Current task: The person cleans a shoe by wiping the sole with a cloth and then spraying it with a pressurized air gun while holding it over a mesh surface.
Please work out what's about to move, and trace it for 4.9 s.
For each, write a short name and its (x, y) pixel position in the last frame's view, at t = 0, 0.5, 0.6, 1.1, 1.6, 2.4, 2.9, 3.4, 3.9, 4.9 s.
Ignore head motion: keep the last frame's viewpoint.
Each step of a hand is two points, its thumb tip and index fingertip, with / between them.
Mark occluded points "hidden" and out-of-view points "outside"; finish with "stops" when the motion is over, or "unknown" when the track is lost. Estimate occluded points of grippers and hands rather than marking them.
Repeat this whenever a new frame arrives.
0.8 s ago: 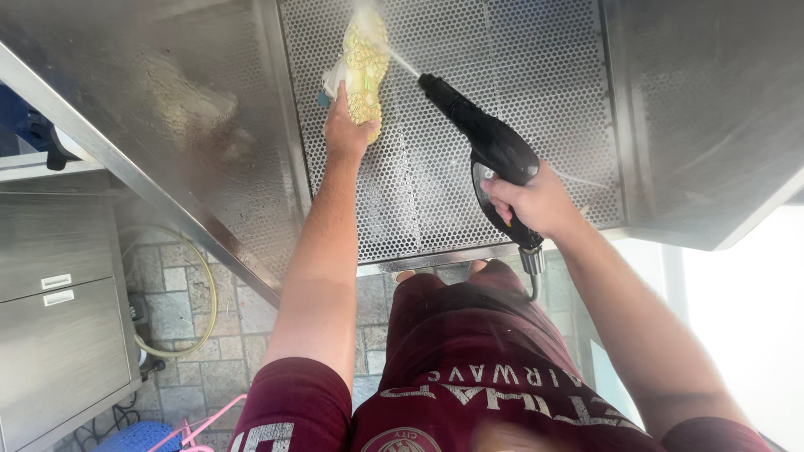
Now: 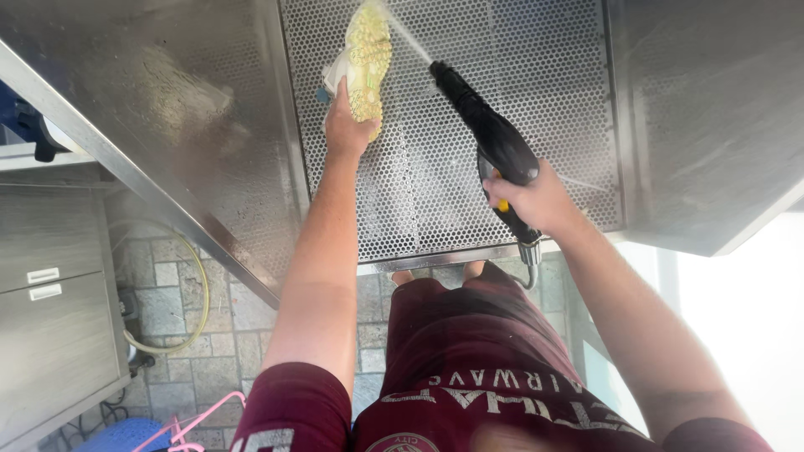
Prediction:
white shoe with yellow sole: (364, 69) (398, 102) (430, 123) (447, 167) (481, 180) (446, 204) (367, 146) (373, 120) (377, 122) (359, 247)
black pressure spray gun: (502, 144) (546, 197) (548, 198) (544, 219) (551, 260) (548, 259) (533, 189) (503, 195) (492, 192) (528, 122)
left hand: (378, 122)/(341, 76) (395, 209)/(350, 131) (401, 259)/(355, 164) (390, 350)/(341, 228) (394, 355)/(367, 238) (382, 331)/(359, 229) (358, 196)/(336, 148) (360, 172)/(339, 114) (358, 172)/(342, 115) (352, 303)/(350, 265)
right hand: (488, 184)/(495, 185) (535, 225)/(539, 219) (537, 226)/(539, 218) (532, 217)/(546, 211) (533, 223)/(540, 196) (535, 224)/(547, 209) (522, 222)/(527, 219) (492, 228)/(503, 244) (481, 221)/(489, 229) (539, 131)/(541, 139)

